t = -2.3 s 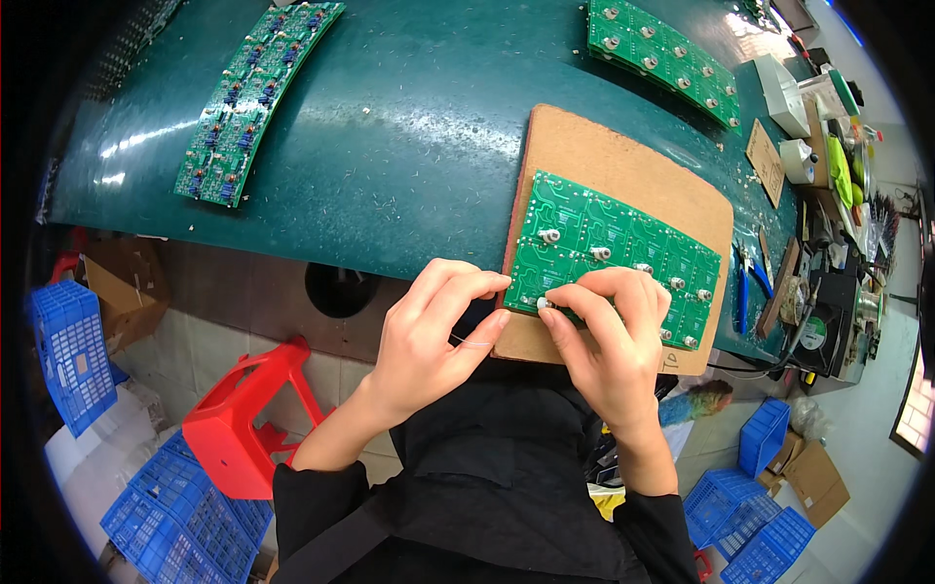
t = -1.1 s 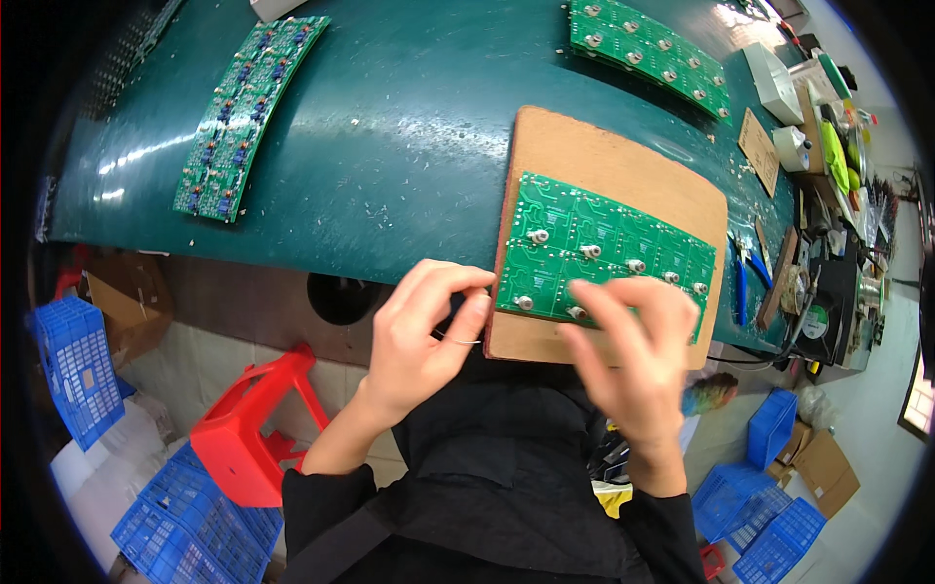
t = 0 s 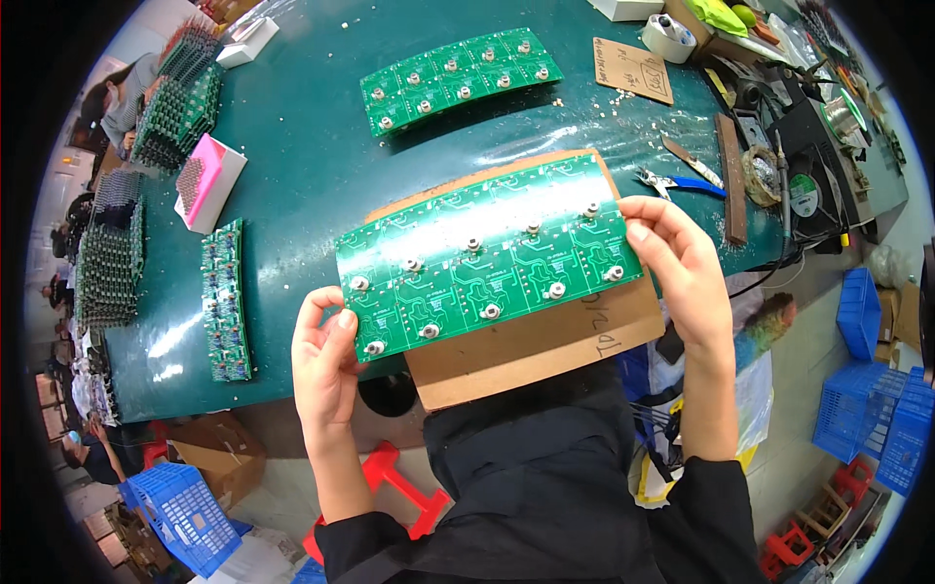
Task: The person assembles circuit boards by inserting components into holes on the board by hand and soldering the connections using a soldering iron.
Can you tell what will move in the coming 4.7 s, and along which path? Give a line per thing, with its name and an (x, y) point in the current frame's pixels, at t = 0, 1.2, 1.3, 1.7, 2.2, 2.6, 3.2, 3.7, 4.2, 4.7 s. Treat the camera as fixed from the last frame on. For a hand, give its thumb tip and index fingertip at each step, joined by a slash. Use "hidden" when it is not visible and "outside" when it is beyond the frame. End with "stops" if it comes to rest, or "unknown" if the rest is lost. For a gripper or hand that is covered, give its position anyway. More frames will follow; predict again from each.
green circuit board panel: (482, 263) (376, 152) (369, 149) (364, 159) hidden hidden hidden (522, 269) (505, 271) (524, 284)
cardboard pad with red foam backing: (519, 333) (511, 285) (522, 303) (553, 237) (500, 256) (505, 254) (493, 168) (486, 229) (503, 260) (510, 270)
left hand: (346, 308)/(340, 295) (259, 252)/(261, 239) (257, 252)/(257, 238) (301, 265)/(294, 254) (375, 321)/(375, 294) (376, 315)/(375, 287) (369, 280)/(364, 218) (405, 282)/(416, 294) (366, 300)/(393, 298) (263, 281)/(263, 259)
right hand: (627, 226)/(617, 205) (654, 333)/(644, 294) (674, 340)/(671, 306) (755, 205)/(738, 156) (630, 164)/(608, 155) (640, 199)/(617, 152) (656, 165)/(627, 124) (645, 224)/(616, 221) (651, 230)/(635, 202) (810, 231)/(803, 218)

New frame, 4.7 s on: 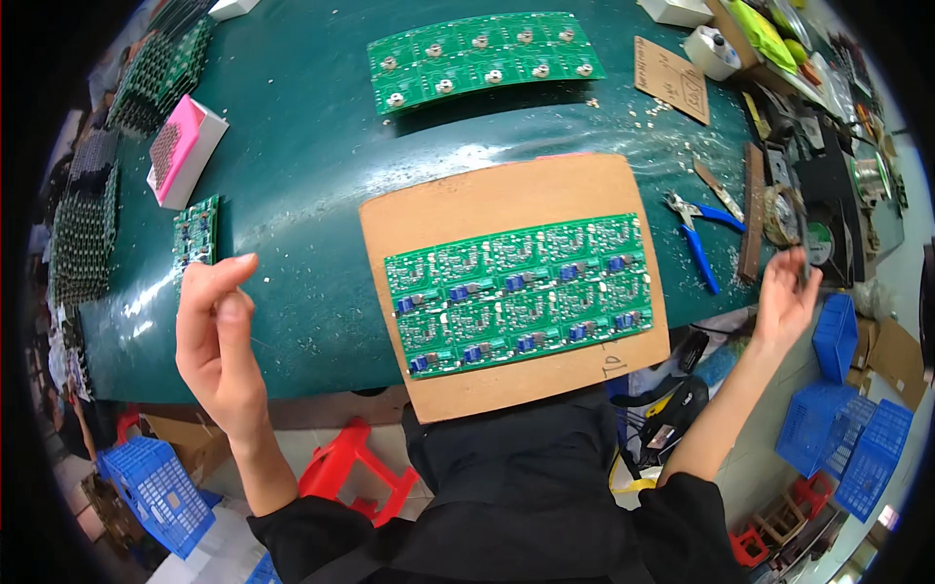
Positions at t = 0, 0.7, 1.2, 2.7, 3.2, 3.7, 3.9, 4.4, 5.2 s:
soldering iron: (802, 248) (508, 351) (484, 349) (599, 334) (608, 326) (658, 317) (661, 327) (648, 317) (697, 319)
thin solder wire: (234, 251) (372, 281) (400, 273) hidden hidden hidden hidden hidden hidden
left hand: (244, 295)/(242, 264) (388, 276)/(374, 263) (399, 274)/(392, 268) (481, 257)/(487, 243) (492, 253)/(501, 245) (481, 250)/(499, 236) (504, 255)/(517, 239) (544, 243)/(548, 233) (548, 231)/(567, 218)
right hand: (815, 276)/(811, 262) (515, 391)/(553, 368) (484, 381)/(504, 366) (603, 359)/(634, 347) (604, 351)/(637, 337) (670, 344)/(702, 331) (668, 347)/(699, 335) (644, 336)/(676, 326) (704, 337)/(731, 328)

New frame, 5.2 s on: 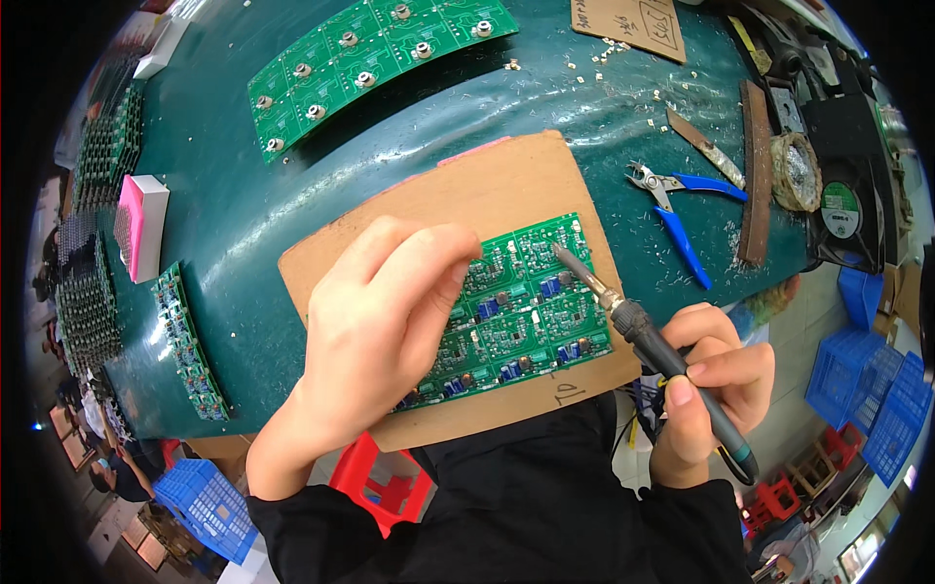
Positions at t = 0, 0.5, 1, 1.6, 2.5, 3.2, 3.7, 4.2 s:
soldering iron: (656, 353) (638, 344) (651, 348) (789, 295) (426, 457) (434, 454) (482, 461) (474, 457)
left hand: (448, 267)/(463, 250) (514, 250)/(514, 241) (515, 246)/(523, 241) (434, 268)/(444, 249) (348, 370)/(335, 372) (351, 368)/(344, 368) (368, 372)/(357, 372) (383, 362)/(374, 366)
right hand: (665, 375)/(701, 368) (638, 365)/(671, 357) (657, 358)/(691, 348) (773, 291)/(794, 263) (432, 463)/(416, 460) (441, 461)/(428, 456) (483, 469)/(492, 460) (475, 463)/(469, 460)

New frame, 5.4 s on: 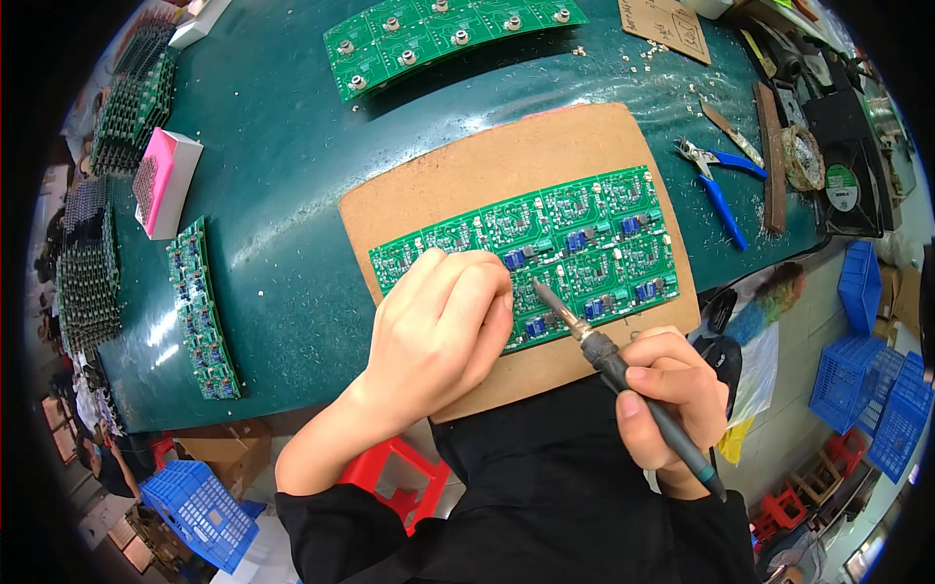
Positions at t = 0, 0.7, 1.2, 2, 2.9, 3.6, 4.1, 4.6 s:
soldering iron: (625, 380) (630, 378) (688, 368) (679, 360) (734, 350) (721, 337) (726, 339) (813, 248)
left hand: (493, 296)/(499, 289) (501, 283)/(516, 279) (535, 287)/(547, 272) (553, 274)/(569, 265) (257, 473)/(215, 393) (602, 253)/(621, 244) (612, 256)/(631, 247) (614, 268)/(629, 255)
right hand: (617, 392)/(634, 375) (624, 385)/(638, 366) (681, 377)/(700, 359) (670, 373)/(688, 358) (734, 362)/(754, 343) (714, 346)/(732, 326) (716, 347)/(734, 327) (807, 222)/(810, 204)

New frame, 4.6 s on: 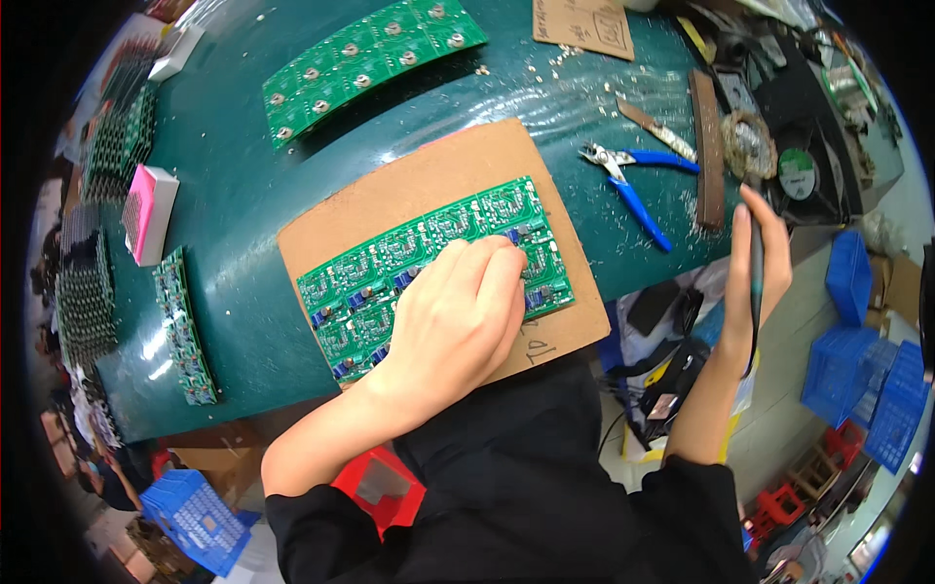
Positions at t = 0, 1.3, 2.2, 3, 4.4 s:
green circuit board panel: (421, 255) (353, 312) (340, 323) (355, 310) (375, 319)
soldering iron: (755, 241) (557, 275) (606, 259) (626, 245) (631, 244)
left hand: (508, 280)/(516, 267) (288, 280)/(270, 286) (276, 317)/(245, 306) (292, 312)/(265, 294) (301, 310)/(291, 296)
right hand: (746, 213)/(749, 193) (426, 368)/(442, 362) (472, 337)/(506, 307) (493, 325)/(534, 277) (507, 319)/(547, 278)

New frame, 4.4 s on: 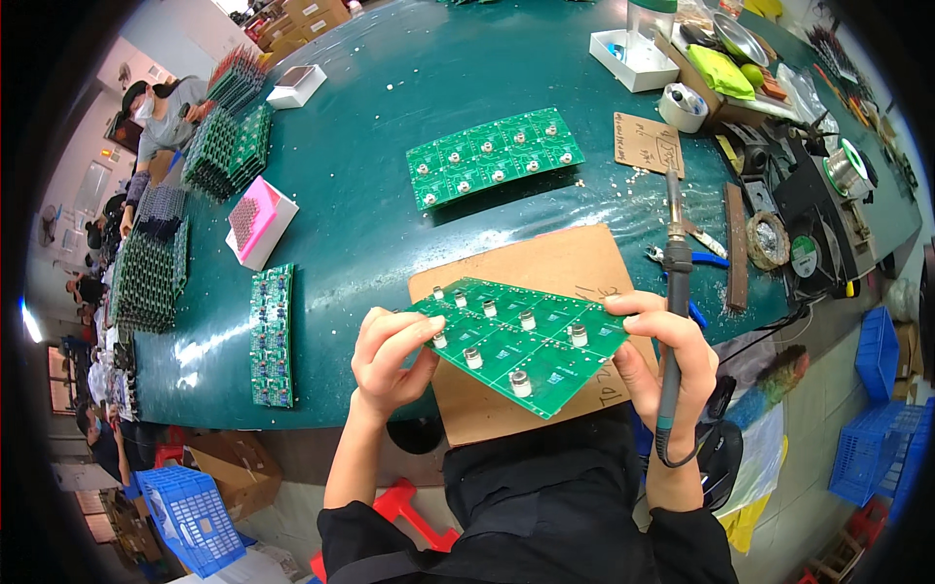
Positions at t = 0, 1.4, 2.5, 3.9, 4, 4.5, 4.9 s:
green circuit board panel: (519, 339) (532, 358) (247, 325) (261, 337) stops
green circuit board panel: (492, 156) (492, 156) (492, 156) hidden hidden hidden (523, 316)
cardboard pad with red foam backing: (526, 328) (526, 328) (526, 328) (487, 155) (490, 160) (457, 147) (527, 336)
soldering iron: (676, 299) (589, 400) (770, 280) (596, 113) (595, 116) (631, 111) (632, 238)
left hand: (427, 339)/(439, 320) (488, 362)/(500, 348) (241, 347)/(237, 348) (402, 177)/(409, 174) (407, 178)/(414, 178) (350, 212)/(344, 177) (410, 349)/(419, 343)
right hand: (605, 345)/(631, 318) (601, 422)/(580, 406) (759, 272)/(761, 249) (565, 116)/(584, 100) (564, 126)/(584, 109) (587, 129)/(593, 101) (630, 289)/(626, 280)

